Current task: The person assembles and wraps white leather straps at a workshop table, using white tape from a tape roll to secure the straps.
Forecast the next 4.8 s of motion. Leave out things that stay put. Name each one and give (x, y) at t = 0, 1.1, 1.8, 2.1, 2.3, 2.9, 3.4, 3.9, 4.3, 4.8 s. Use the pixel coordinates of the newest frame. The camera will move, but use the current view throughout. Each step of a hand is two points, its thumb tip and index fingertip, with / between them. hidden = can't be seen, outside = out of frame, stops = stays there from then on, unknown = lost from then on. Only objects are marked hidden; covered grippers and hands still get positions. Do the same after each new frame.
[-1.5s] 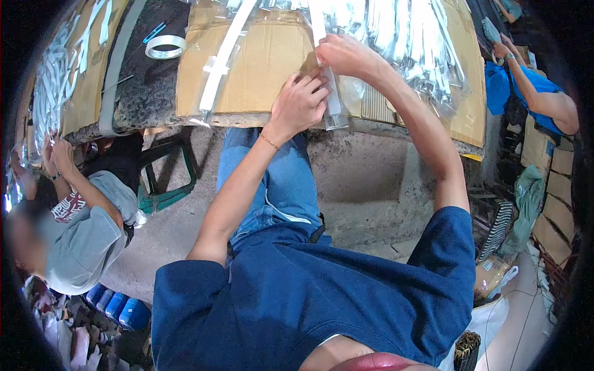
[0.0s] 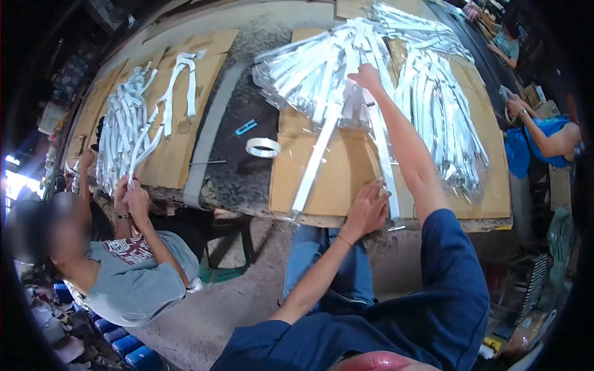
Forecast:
white Y-shaped strap in clear plastic: (353, 82) (476, 222) (408, 81) (402, 45) (399, 28) (341, 34) hidden hidden hidden hidden
white Y-shaped strap in clear plastic: hidden hidden hidden hidden hidden hidden hidden (438, 70) (448, 65) (495, 46)
left hand: (384, 205)/(388, 194) (468, 223)/(468, 183) (341, 203)/(343, 207) (327, 190)/(329, 194) (322, 178)/(323, 176) (307, 95)/(292, 80) (302, 86)/(297, 83) (304, 84)/(300, 81) (308, 82)/(306, 78) (432, 87)/(428, 63)
right hand: (346, 75)/(359, 73) (500, 243)/(496, 190) (434, 64)/(423, 62) (430, 27)/(420, 25) (433, 5)/(423, 1) (366, 7)/(382, 12) (430, 62)/(435, 60) (429, 66)/(441, 64) (443, 59)/(453, 56) (496, 38)/(504, 33)

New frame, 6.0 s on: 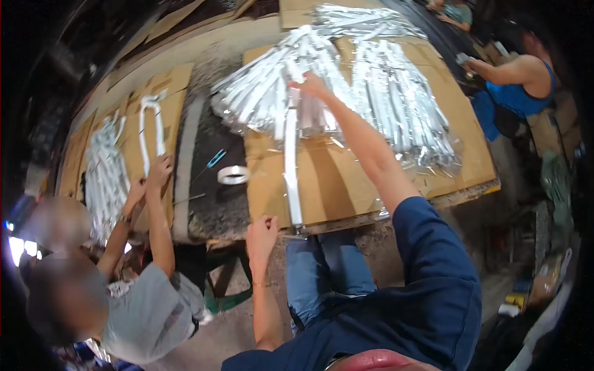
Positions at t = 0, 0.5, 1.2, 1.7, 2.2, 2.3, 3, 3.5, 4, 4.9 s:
white Y-shaped strap in clear plastic: (295, 88) (298, 79) (288, 180) stops
white tape roll: (233, 175) (233, 175) (236, 204) (240, 234) (304, 297) (310, 283) (299, 275) (291, 270) (307, 260) (223, 181)
left hand: (281, 218)/(278, 220) (293, 198)/(287, 182) (249, 170)/(239, 170) (257, 248)/(245, 243) (315, 297)/(309, 292) (315, 281)/(306, 277) (317, 263)/(314, 260) (316, 258)/(311, 257) (304, 256)/(302, 248) (250, 177)/(245, 168)
right hand: (287, 85)/(304, 76) (305, 77)/(309, 70) (253, 168)/(249, 158) (268, 225)/(259, 216) (326, 281)/(324, 278) (328, 268)/(327, 265) (332, 258)/(331, 256) (331, 253)/(332, 249) (312, 248)/(312, 230) (265, 153)/(266, 132)

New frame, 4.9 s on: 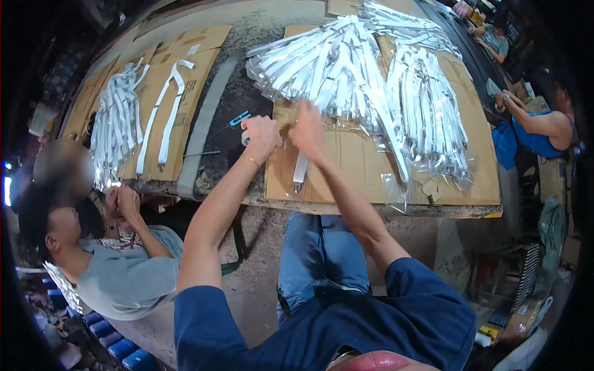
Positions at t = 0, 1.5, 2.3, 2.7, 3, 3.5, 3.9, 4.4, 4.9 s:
white Y-shaped strap in clear plastic: (336, 82) (430, 141) (438, 214) (414, 224) (413, 232) (416, 227) (415, 235) (402, 225) (403, 227)
white tape roll: (249, 137) (258, 148) stops
left hand: (273, 143)/(269, 133) (444, 156)/(431, 138) (460, 220)/(455, 193) (428, 242)/(427, 225) (430, 248)/(423, 227) (395, 248)/(386, 235) (411, 248)/(403, 230) (399, 243)/(388, 224) (407, 240)/(404, 222)
right hand: (296, 121)/(302, 101) (458, 146)/(468, 85) (480, 203)/(509, 129) (446, 246)/(463, 191) (436, 242)/(455, 192) (439, 246)/(466, 197) (427, 251)/(460, 212) (417, 240)/(441, 199) (415, 244)/(439, 191)

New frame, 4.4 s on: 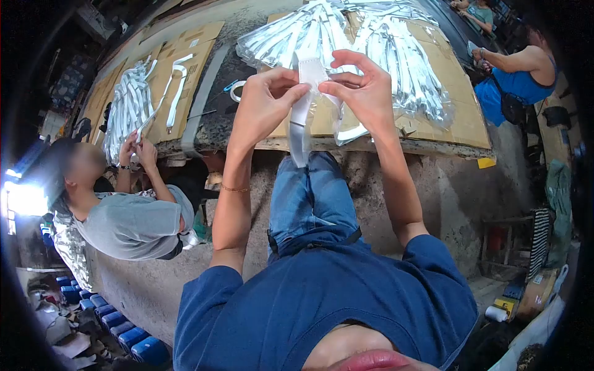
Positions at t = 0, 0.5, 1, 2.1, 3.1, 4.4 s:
white Y-shaped strap in clear plastic: (313, 83) (313, 84) (316, 88) (317, 91) (314, 88) (304, 94)
left hand: (307, 88)/(301, 84) (310, 83)/(310, 77) (311, 93)/(308, 86) (303, 87)/(303, 67) (310, 89)/(300, 75) (305, 96)/(284, 86)
right hand: (321, 85)/(332, 56) (320, 87)/(329, 51) (321, 96)/(327, 50) (331, 81)/(343, 53) (319, 90)/(349, 37) (316, 104)/(321, 88)

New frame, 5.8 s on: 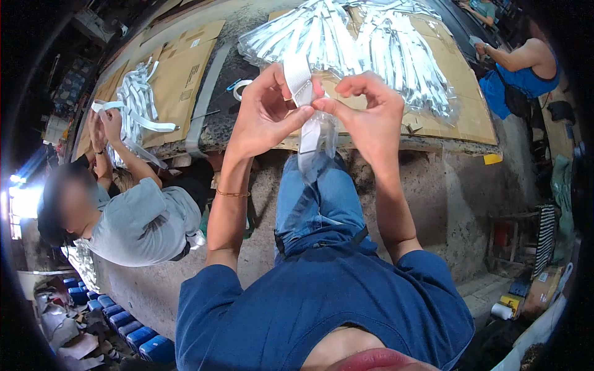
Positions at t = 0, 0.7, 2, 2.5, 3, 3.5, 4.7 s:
white Y-shaped strap in clear plastic: (305, 100) (319, 87) (317, 24) (319, 56) (304, 97) stops
white tape roll: (243, 90) (243, 90) (243, 90) (243, 90) (250, 89) (292, 189) (286, 183)
left hand: (315, 108)/(289, 95) (314, 95)/(307, 99) (300, 60)/(300, 52) (256, 102)/(250, 97) (252, 89)/(247, 88) (303, 191)/(295, 190) (312, 180)/(306, 181)
right hand: (324, 99)/(335, 91) (327, 92)/(327, 84) (328, 9)/(322, 12) (311, 39)/(315, 31) (264, 88)/(263, 87) (316, 191)/(318, 191) (320, 181)/(321, 181)

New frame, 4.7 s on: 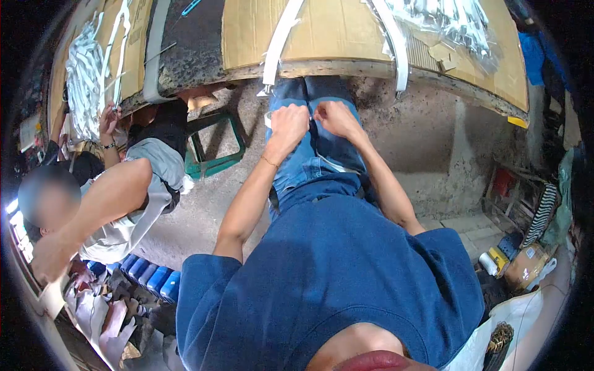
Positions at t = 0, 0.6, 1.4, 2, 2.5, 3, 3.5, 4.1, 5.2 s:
white tape roll: (274, 120) (282, 110) hidden hidden hidden hidden hidden hidden hidden
left hand: (308, 116)/(299, 116) (300, 102)/(296, 102) (299, 100)/(296, 99) (296, 97)/(294, 95) stops
right hand: (318, 115)/(319, 116) (310, 104)/(312, 105) (308, 101)/(310, 102) stops

